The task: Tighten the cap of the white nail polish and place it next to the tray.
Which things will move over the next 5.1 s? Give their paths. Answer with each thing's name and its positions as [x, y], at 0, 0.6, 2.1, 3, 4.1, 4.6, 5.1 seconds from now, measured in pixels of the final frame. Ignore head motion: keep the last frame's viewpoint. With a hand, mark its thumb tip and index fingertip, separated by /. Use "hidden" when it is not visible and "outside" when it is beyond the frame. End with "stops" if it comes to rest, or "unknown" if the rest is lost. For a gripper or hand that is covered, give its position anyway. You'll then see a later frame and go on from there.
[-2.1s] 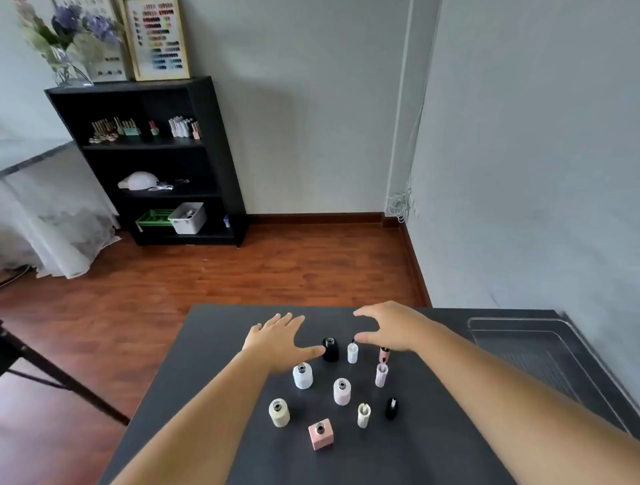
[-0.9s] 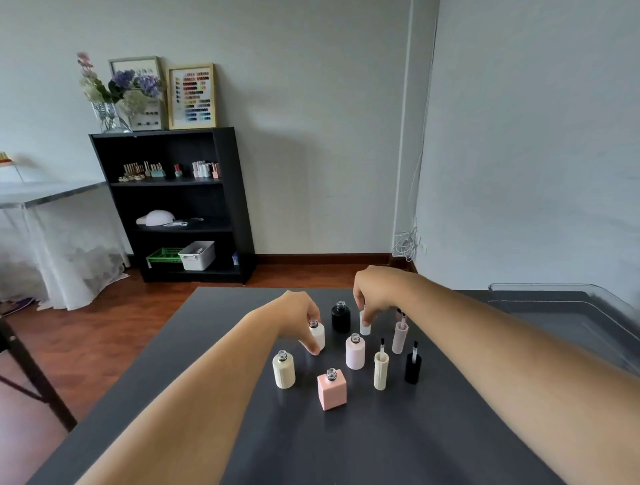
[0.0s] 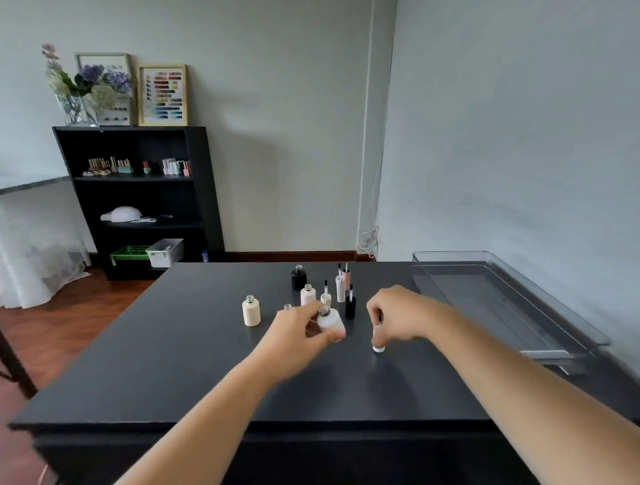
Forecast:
white nail polish bottle: [331, 323] [332, 341] [325, 341] stops
white brush cap: [378, 340] [372, 339] [373, 331] [354, 338] stops
left hand: [340, 331]/[328, 332] [345, 349]/[340, 334] [338, 353]/[336, 332] stops
right hand: [379, 344]/[382, 335] [364, 332]/[365, 335] [376, 335]/[365, 326] [356, 335]/[353, 339] [357, 335]/[353, 335] [357, 323]/[359, 347] [359, 324]/[357, 346]

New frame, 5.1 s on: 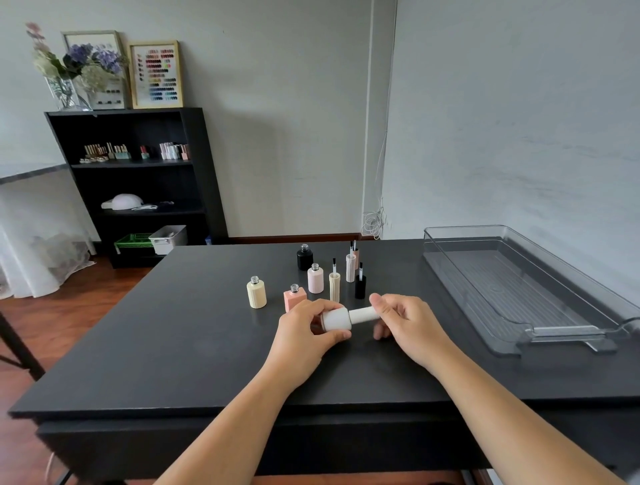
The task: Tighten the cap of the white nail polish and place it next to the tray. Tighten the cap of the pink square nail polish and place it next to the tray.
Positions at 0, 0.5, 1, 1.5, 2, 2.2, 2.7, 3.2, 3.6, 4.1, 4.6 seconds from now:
white nail polish bottle: [336, 320] [337, 320] [339, 319] [378, 280] [396, 264] stops
white brush cap: [364, 314] [365, 314] [367, 312] [389, 259] [399, 248] [398, 243] hidden hidden hidden [397, 246] [397, 246]
pink square nail polish bottle: [294, 298] [294, 298] [294, 298] [294, 298] [301, 292] [296, 287] [301, 284] [299, 281] [297, 279] [302, 288] [312, 300]
salmon pink brush cap: [356, 259] [356, 259] [356, 259] [356, 259] [356, 259] [356, 259] [356, 259] [355, 250] [361, 241] [374, 303] [369, 303]
left hand: [350, 332]/[347, 307] [350, 332]/[347, 305] [351, 329]/[345, 301] [308, 307]/[288, 279] [309, 298]/[303, 289] [306, 295]/[301, 286] [311, 294]/[306, 281] [311, 292]/[306, 279] [309, 289]/[304, 277] [314, 295]/[305, 285] [319, 311]/[313, 300]
right hand: [369, 298]/[368, 321] [362, 313]/[359, 312] [365, 309]/[362, 314] [385, 249]/[386, 256] [394, 237]/[397, 241] [391, 237]/[395, 240] [356, 240]/[357, 226] [349, 251]/[350, 248] [359, 250]/[362, 238] [375, 296]/[377, 294] [360, 315]/[367, 316]

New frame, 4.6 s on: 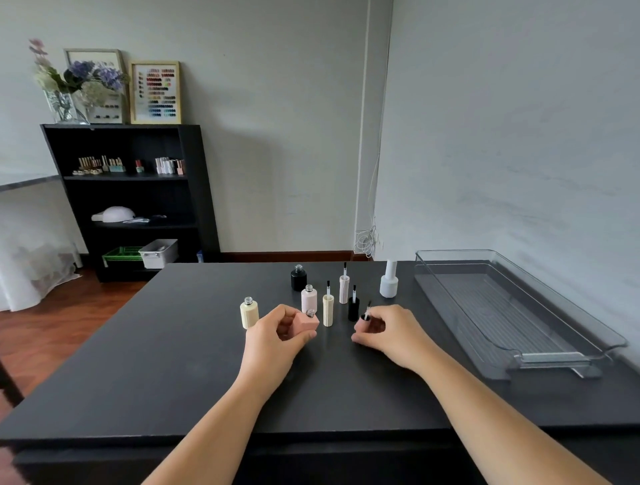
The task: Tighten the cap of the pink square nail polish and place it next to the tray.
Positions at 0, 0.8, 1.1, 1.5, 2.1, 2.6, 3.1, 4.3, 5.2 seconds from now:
salmon pink brush cap: [362, 326] [355, 313] [355, 314] [356, 315] [340, 325] [340, 326] [339, 325] stops
left hand: [312, 333]/[307, 322] [312, 327]/[311, 312] [310, 330]/[309, 312] [310, 332]/[307, 312] [317, 340]/[317, 320] [318, 342]/[315, 325] [317, 341]/[314, 324] [318, 341]/[314, 326] [321, 343]/[316, 328]
right hand: [353, 338]/[360, 338] [347, 314]/[351, 313] [359, 313]/[355, 314] [359, 314]/[355, 312] [346, 329]/[334, 319] [344, 325]/[339, 319] [345, 322]/[343, 328] [345, 322]/[340, 333] [339, 326]/[336, 332]

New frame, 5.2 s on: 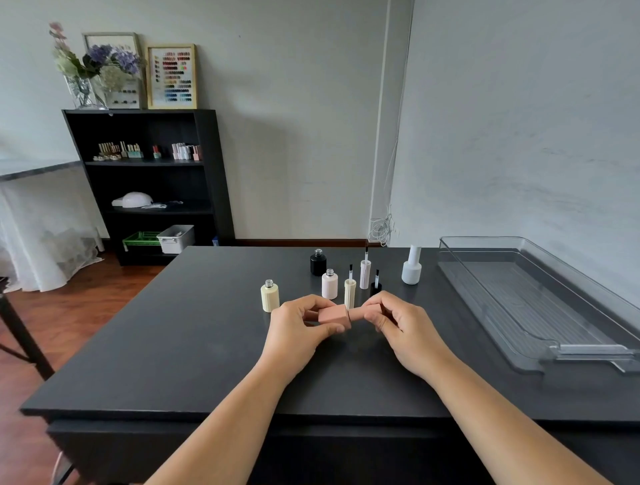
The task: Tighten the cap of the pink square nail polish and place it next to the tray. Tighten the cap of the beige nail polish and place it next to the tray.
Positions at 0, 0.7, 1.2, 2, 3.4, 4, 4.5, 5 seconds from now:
pink square nail polish bottle: [333, 317] [332, 314] [341, 308] [411, 274] [418, 283] stops
salmon pink brush cap: [360, 313] [360, 305] [366, 294] [419, 254] [422, 260] stops
beige nail polish bottle: [270, 297] [270, 297] [270, 297] [304, 292] [310, 294] [316, 301] [319, 305] [319, 306]
beige brush cap: [350, 293] [350, 293] [350, 293] [350, 293] [348, 294] [369, 307] [378, 303] [371, 304]
left hand: [345, 327]/[341, 312] [345, 324]/[338, 309] [348, 325]/[327, 280] [313, 297]/[305, 288] [320, 302]/[310, 292] [324, 311]/[319, 293] [324, 317]/[326, 299] [326, 317]/[329, 295]
right hand: [365, 310]/[361, 316] [359, 305]/[353, 301] [364, 290]/[361, 293] [416, 244]/[418, 253] [345, 295]/[350, 299] [365, 309]/[369, 320] [381, 303]/[374, 299] [376, 307]/[368, 300]

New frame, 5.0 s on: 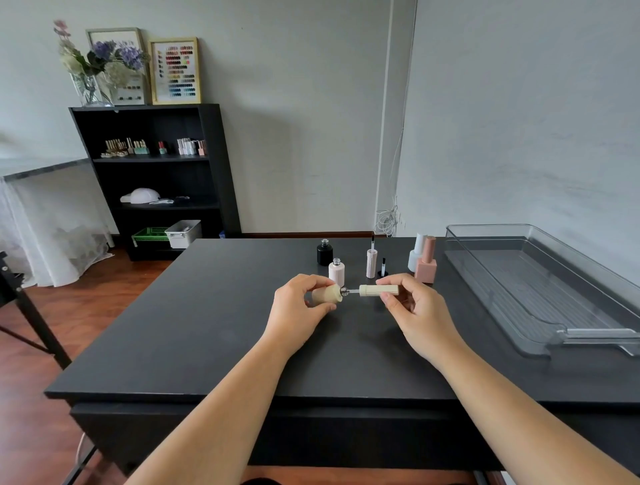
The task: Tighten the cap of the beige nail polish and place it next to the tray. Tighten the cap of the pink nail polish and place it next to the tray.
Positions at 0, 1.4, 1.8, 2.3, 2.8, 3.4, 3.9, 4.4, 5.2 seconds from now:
beige nail polish bottle: [327, 294] [331, 298] [331, 298] [331, 299] [330, 299] [330, 299] [339, 297] [436, 267] [440, 281]
beige brush cap: [378, 290] [361, 294] [360, 295] [360, 296] [361, 295] [362, 296] [373, 289] [452, 239] [450, 251]
left hand: [334, 305]/[336, 283] [338, 312]/[337, 289] [339, 312]/[338, 288] [339, 313]/[339, 289] [337, 313]/[336, 288] [338, 313]/[338, 289] [350, 311]/[347, 286] [343, 286]/[316, 264] [348, 280]/[337, 275]
right hand: [382, 294]/[375, 287] [374, 286]/[375, 303] [373, 288]/[375, 305] [374, 287]/[374, 307] [370, 297]/[367, 295] [368, 299]/[364, 299] [377, 289]/[372, 289] [442, 232]/[446, 237] [427, 231]/[427, 227]

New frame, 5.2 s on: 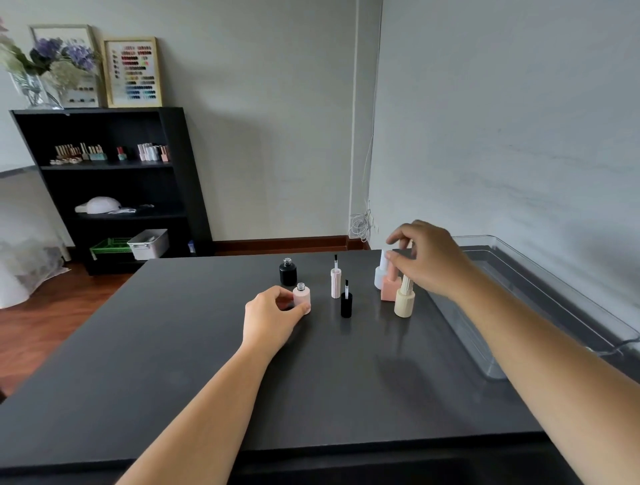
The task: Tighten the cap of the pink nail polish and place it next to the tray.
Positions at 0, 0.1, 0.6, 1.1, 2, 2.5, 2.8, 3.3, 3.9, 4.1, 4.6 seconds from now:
pale pink round nail polish bottle: [302, 298] [302, 298] [299, 300] [296, 293] [299, 331] [295, 333] stops
pale pink brush cap: [336, 283] [336, 283] [334, 284] [346, 268] [348, 305] [349, 292] [348, 296] [338, 300] [335, 299] [333, 302] [328, 304]
left hand: [308, 304]/[297, 298] [308, 304]/[297, 296] [306, 305]/[299, 292] [306, 302]/[298, 291] [310, 335]/[301, 321] stops
right hand: [386, 252]/[386, 247] [364, 251]/[362, 249] [328, 278]/[341, 277] [337, 266]/[351, 263] [339, 301]/[325, 301] [333, 293]/[341, 294] [330, 298]/[337, 302] [324, 309]/[325, 304] [325, 310]/[319, 306] [328, 311]/[318, 313] [329, 307]/[323, 309]

